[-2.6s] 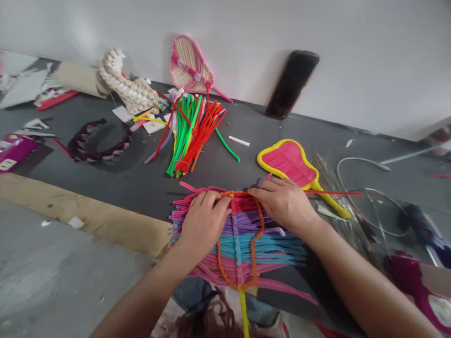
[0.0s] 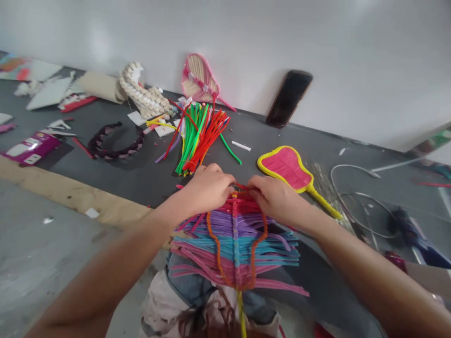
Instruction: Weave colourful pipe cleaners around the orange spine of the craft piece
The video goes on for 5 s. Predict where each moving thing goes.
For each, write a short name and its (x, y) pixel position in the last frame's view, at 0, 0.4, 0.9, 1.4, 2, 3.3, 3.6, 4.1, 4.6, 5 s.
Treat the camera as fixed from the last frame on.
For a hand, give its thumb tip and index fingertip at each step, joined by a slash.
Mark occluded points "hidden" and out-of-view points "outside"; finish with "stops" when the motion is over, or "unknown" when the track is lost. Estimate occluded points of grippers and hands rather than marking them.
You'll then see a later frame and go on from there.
multicoloured woven pipe cleaner fan: (235, 240) (238, 239) (237, 240) (237, 242) (237, 242) (245, 239) (245, 239) (241, 239) stops
red pipe cleaner: (243, 187) (252, 188) (256, 192) (349, 248) (344, 242) (248, 191) (313, 208) (296, 205) (277, 202) (268, 195)
left hand: (230, 189)/(233, 186) (234, 193)/(242, 191) (232, 194)/(236, 195) (231, 194)/(236, 196) (234, 195)/(243, 193) (234, 194)/(251, 170) (232, 194)/(251, 167) (230, 197)/(246, 171) (223, 196)/(241, 185) (223, 195)/(240, 189)
right hand: (252, 190)/(248, 192) (263, 191)/(258, 195) (269, 194)/(263, 197) (263, 196)/(261, 203) (260, 195)/(258, 199) (260, 194)/(251, 194) (253, 195)/(246, 196) (236, 191)/(240, 197) (229, 238)/(224, 238) (275, 194)/(272, 188)

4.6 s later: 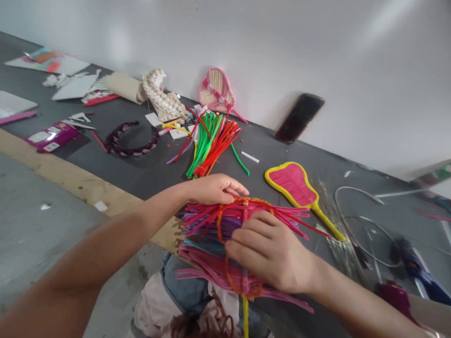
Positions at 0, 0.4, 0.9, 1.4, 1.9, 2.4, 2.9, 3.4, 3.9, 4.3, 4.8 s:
multicoloured woven pipe cleaner fan: (244, 246) (244, 247) (245, 247) (255, 264) (263, 209) (239, 256) (192, 223) (195, 236) (149, 208) (228, 245) (234, 251)
red pipe cleaner: (289, 216) (276, 208) (291, 217) (314, 238) hidden hidden hidden hidden hidden (285, 227) (283, 230)
left hand: (232, 203)/(249, 195) (231, 202)/(247, 199) (234, 202)/(250, 196) (248, 204)/(261, 187) (170, 198)/(189, 188) (223, 292)/(229, 266) (133, 253)/(155, 227) (154, 247)/(160, 238) (158, 260)/(181, 239) (226, 281)/(226, 267) (195, 330)/outside
right hand: (239, 245)/(233, 245) (284, 208)/(280, 201) (312, 176)/(294, 183) (276, 219)/(276, 223) (331, 196)/(314, 192) (295, 225)/(281, 224) (313, 205)/(281, 203) (273, 254)/(249, 250) (337, 302)/(285, 260) (340, 215)/(321, 208) (324, 229)/(313, 220)

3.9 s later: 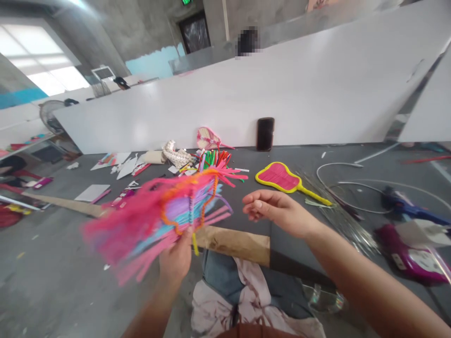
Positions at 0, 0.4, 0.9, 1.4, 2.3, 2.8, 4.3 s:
multicoloured woven pipe cleaner fan: (185, 207) (238, 228) (243, 229) (245, 234) (241, 224) (243, 230) (242, 221)
red pipe cleaner: hidden (268, 202) (268, 205) (269, 201) (259, 193) stops
left hand: (194, 226)/(204, 220) (242, 249)/(240, 241) (226, 277)/(223, 288) (227, 197)/(230, 199) (226, 200)/(223, 204) (220, 192)/(223, 193) (231, 202)/(233, 203)
right hand: (256, 203)/(246, 203) (289, 180)/(286, 182) (287, 193)/(284, 191) (281, 203)/(278, 205) (251, 195)/(247, 196) (252, 182)/(247, 184) (258, 197)/(261, 198)

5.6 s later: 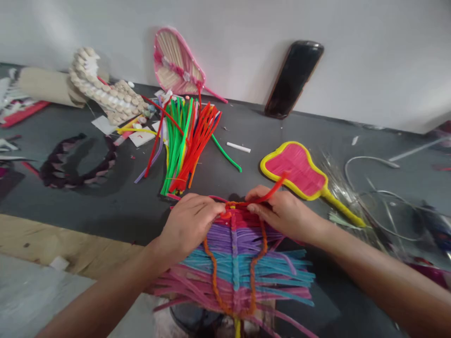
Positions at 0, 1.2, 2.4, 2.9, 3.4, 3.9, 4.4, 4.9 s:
red pipe cleaner: (247, 203) (236, 202) (244, 202) (244, 205) (240, 207) (242, 207) (230, 208) (235, 211)
left hand: (219, 213)/(225, 211) (224, 202)/(228, 203) (241, 216)/(234, 210) (237, 210)/(240, 210) (223, 211)/(221, 218) (225, 208)/(223, 215) (218, 206)/(218, 211) (161, 212)/(181, 195)
right hand: (252, 203)/(249, 207) (250, 205)/(237, 207) (248, 201)/(240, 202) (245, 209)/(236, 207) (258, 211)/(249, 216) (319, 182)/(302, 172) (253, 218)/(243, 211) (252, 219)/(244, 211)

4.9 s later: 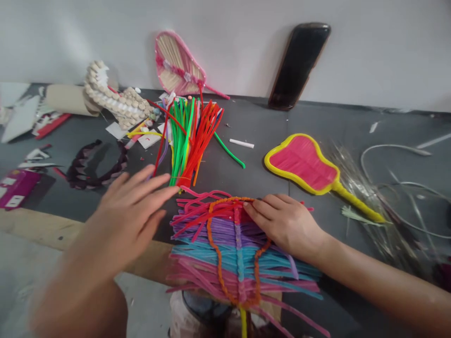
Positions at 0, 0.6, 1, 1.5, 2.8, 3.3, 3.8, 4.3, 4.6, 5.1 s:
multicoloured woven pipe cleaner fan: (240, 251) (241, 253) (241, 250) (239, 250) outside (251, 314) outside (311, 307) (310, 318) (263, 277)
red pipe cleaner: (237, 207) (245, 202) (250, 199) (256, 194) (255, 282) (275, 244) (302, 279) (425, 246) (444, 260) (282, 230)
left hand: (165, 209)/(182, 193) (253, 247)/(238, 206) (256, 247)/(241, 206) (237, 194)/(241, 189) (252, 316)/(236, 272) (265, 278)/(254, 246) (279, 300)/(266, 254) (180, 283)/(224, 279) outside/(275, 313) (256, 303)/(244, 263)
right hand: (255, 215)/(246, 207) (257, 216)/(249, 206) (291, 218)/(275, 210) (360, 224)/(326, 212) outside (363, 261)/(327, 229) (305, 328)/(287, 289) (407, 295)/(343, 244) (372, 287)/(328, 253) (347, 255)/(306, 226)

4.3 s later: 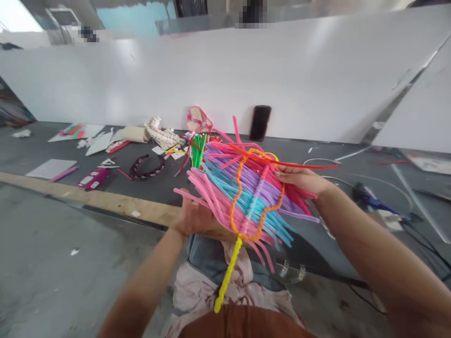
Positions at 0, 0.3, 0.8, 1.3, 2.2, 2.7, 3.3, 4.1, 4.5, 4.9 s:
multicoloured woven pipe cleaner fan: (253, 199) (253, 204) (239, 206) stops
red pipe cleaner: (275, 162) (279, 165) (247, 181) (248, 183) (249, 185) (247, 182) (248, 190) stops
left hand: (202, 189)/(219, 199) (235, 219)/(242, 212) (235, 217)/(231, 208) (230, 222)/(226, 210) (247, 228)/(249, 204) (228, 179)/(229, 178) (217, 178)/(218, 184) (224, 179)/(236, 186) (220, 186)/(228, 192) (210, 178)/(214, 185)
right hand: (271, 175)/(263, 174) (267, 180)/(262, 183) (269, 184)/(258, 180) unknown

